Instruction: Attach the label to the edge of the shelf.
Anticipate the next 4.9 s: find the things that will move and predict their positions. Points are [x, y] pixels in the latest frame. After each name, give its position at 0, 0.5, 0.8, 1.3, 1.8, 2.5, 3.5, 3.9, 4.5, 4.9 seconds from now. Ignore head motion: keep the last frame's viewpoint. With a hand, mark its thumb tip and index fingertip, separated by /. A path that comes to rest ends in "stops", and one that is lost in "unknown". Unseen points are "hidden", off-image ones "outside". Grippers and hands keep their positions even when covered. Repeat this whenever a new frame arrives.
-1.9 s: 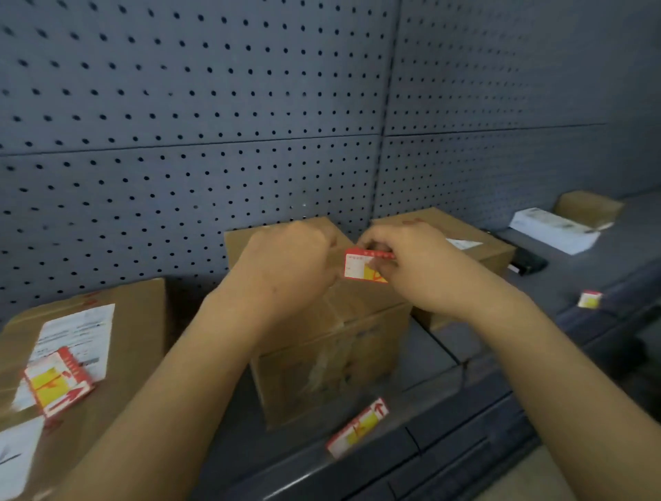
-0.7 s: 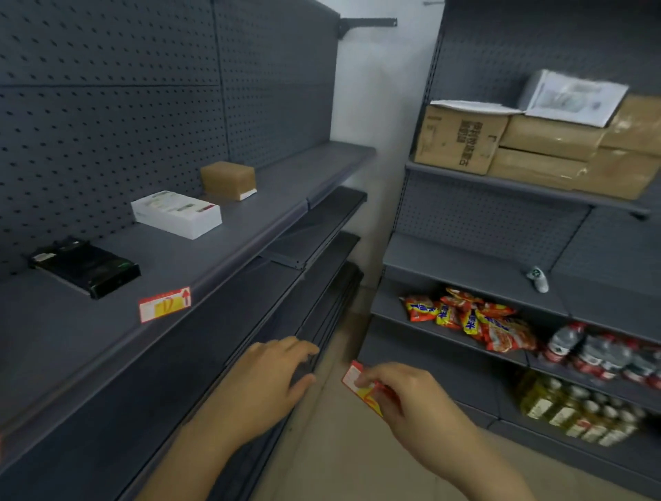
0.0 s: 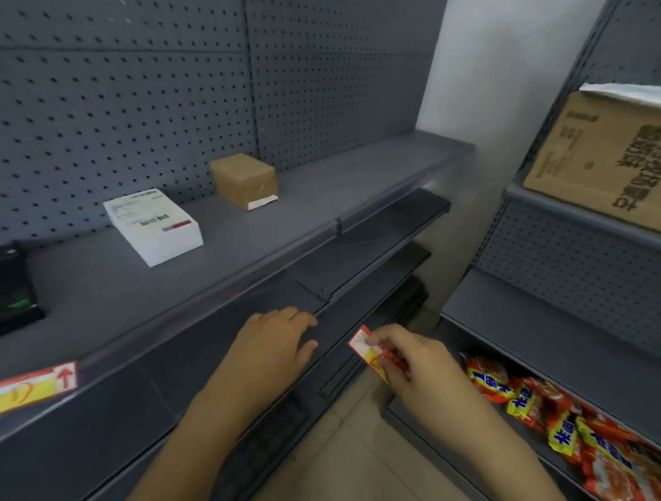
red and yellow label marked E: [374, 353] [325, 280] [286, 277] [255, 270] [237, 252] [221, 254] [219, 276] [224, 277] [221, 282] hidden
left hand: [318, 332]/[320, 312] [280, 289]/[274, 276] [250, 294]/[241, 280] [230, 301]/[215, 279] [224, 313]/[213, 282] [215, 309]/[211, 280] [222, 307]/[216, 281] [212, 304]/[200, 282] outside unknown
right hand: [378, 362]/[363, 346] [331, 286]/[317, 278] [294, 278]/[278, 263] [263, 263]/[246, 261] [243, 247]/[239, 245] [229, 251]/[230, 248] [223, 273]/[223, 269] [233, 273]/[220, 265] [134, 477]/[110, 480] unknown

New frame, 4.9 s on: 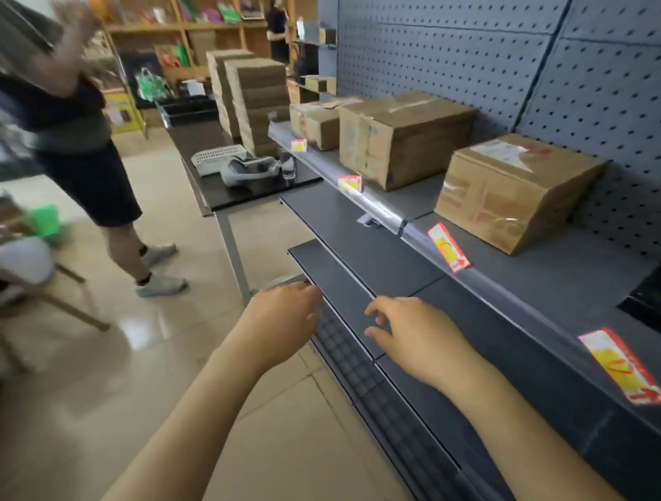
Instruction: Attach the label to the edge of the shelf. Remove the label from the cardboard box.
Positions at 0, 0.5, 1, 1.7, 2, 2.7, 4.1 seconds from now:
red and yellow label marked F: hidden [331, 105] [331, 105] [331, 105] [330, 101] [323, 95] [297, 260]
left hand: [319, 306]/[325, 293] [304, 203]/[308, 191] [288, 147]/[291, 140] [289, 107]/[294, 103] [294, 99]/[300, 96] [298, 96]/[304, 94] [293, 243]/[318, 239]
right hand: [364, 324]/[365, 310] [335, 212]/[335, 209] [299, 155]/[300, 153] [296, 109]/[296, 108] [325, 97]/[337, 103] [327, 89]/[324, 86] [283, 267]/[296, 259]

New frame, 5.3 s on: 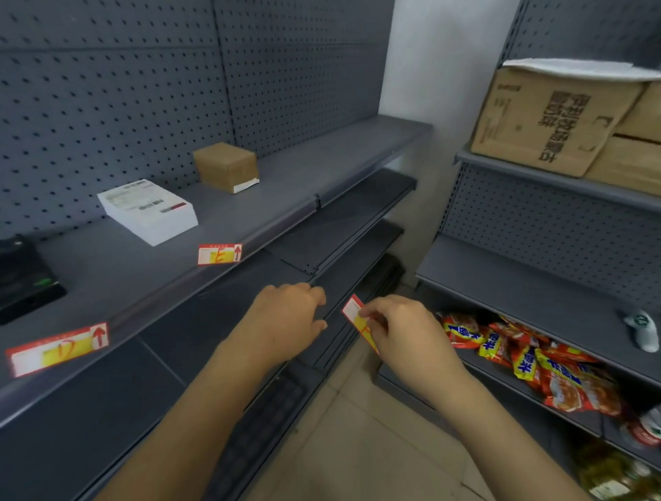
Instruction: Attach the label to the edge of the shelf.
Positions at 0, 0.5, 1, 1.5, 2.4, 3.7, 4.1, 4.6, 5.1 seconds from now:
red and yellow label marked F: [360, 321] [346, 230] [305, 198] [305, 188] [303, 184] [301, 182] stops
left hand: [328, 316]/[326, 294] [327, 230]/[319, 221] [295, 211]/[289, 203] [293, 210]/[286, 208] [297, 215]/[290, 203] stops
right hand: [370, 319]/[358, 310] [350, 230]/[339, 228] [310, 199]/[300, 189] [305, 191]/[301, 189] [301, 186]/[297, 182] [299, 185]/[294, 181] [296, 187]/[291, 183] stops

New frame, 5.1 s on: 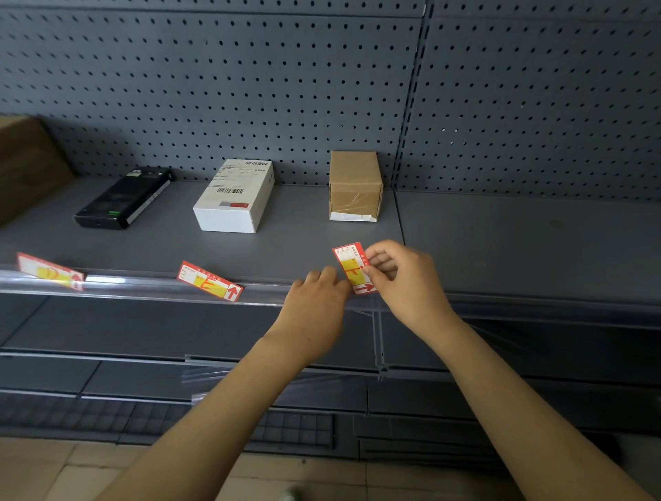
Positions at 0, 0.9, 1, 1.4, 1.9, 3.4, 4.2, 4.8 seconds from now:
red and yellow label marked E: [210, 282] [210, 282] [210, 282] [210, 282] [210, 282] [210, 282] [210, 282] [184, 287]
red and yellow label marked F: [355, 269] [353, 287] [353, 287] [351, 288] [353, 287] [347, 302] stops
left hand: [337, 300]/[350, 281] [342, 298]/[347, 279] [338, 294]/[344, 276] [322, 291]/[329, 274] [333, 269]/[347, 244] [320, 291]/[329, 286] [211, 268]/[227, 245] [173, 264]/[181, 264]
right hand: [366, 269]/[362, 257] [365, 282]/[355, 266] [366, 285]/[360, 265] [376, 293]/[374, 266] [371, 294]/[372, 283] [380, 298]/[365, 288] [371, 267]/[367, 267] [219, 292]/[226, 281]

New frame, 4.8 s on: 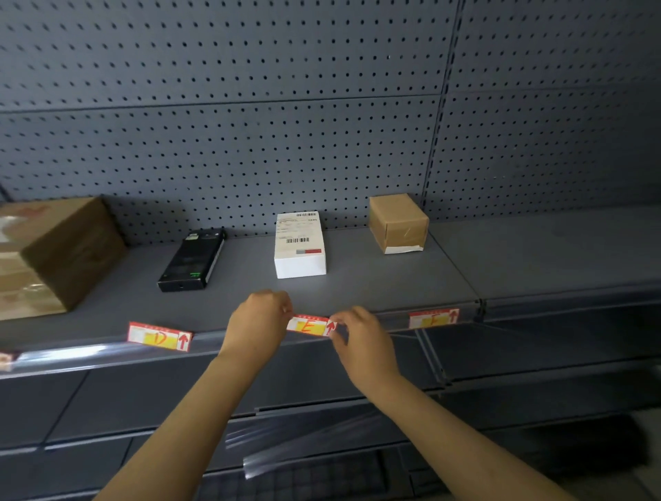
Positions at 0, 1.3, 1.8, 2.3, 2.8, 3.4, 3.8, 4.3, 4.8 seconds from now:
red and yellow label marked E: [311, 325] [303, 334] [294, 335] stops
red and yellow label marked D: [159, 337] [159, 337] [159, 337] [166, 339] [163, 345] [167, 349] [169, 351] [174, 350] [174, 350]
left hand: [283, 309]/[286, 308] [274, 327]/[278, 324] [235, 327]/[237, 312] [130, 336]/[145, 314] [119, 340]/[130, 335] [121, 347]/[139, 340] [123, 355]/[140, 338] [6, 374]/[21, 353] outside
right hand: [330, 327]/[330, 317] [325, 325]/[321, 320] [280, 325]/[271, 317] [172, 343]/[177, 330] [167, 337]/[167, 332] [169, 346]/[169, 341] [181, 347]/[172, 341] [74, 385]/[63, 382] outside

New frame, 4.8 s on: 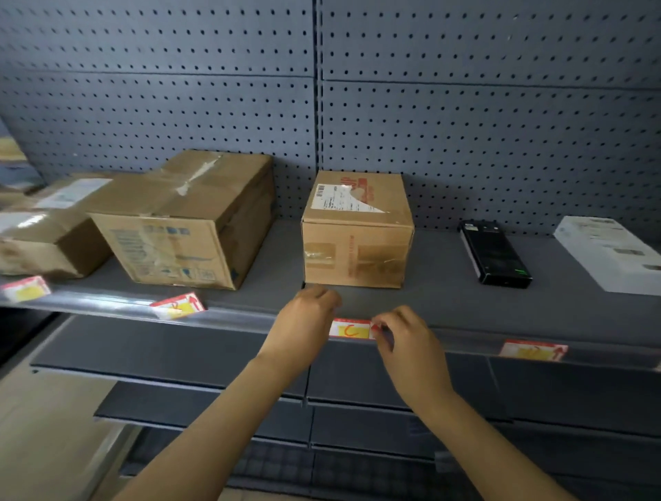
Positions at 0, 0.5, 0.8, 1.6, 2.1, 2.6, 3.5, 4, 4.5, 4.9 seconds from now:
red and yellow label marked C: [352, 330] [355, 332] [355, 334] [351, 334] [365, 335] stops
left hand: [320, 309]/[336, 300] [315, 345]/[328, 335] [307, 354]/[327, 341] [314, 340]/[327, 331] [242, 347]/[252, 329] [128, 309]/[138, 297] [137, 327]/[136, 317] [130, 331]/[134, 318] [131, 323]/[131, 315] [134, 310]/[137, 308]
right hand: [376, 329]/[373, 327] [378, 324]/[374, 328] [378, 324]/[374, 330] [382, 325]/[372, 326] [279, 329]/[270, 328] [173, 300]/[169, 286] [192, 311]/[184, 304] [194, 323]/[181, 313] [183, 317]/[173, 307] [200, 302]/[193, 298]

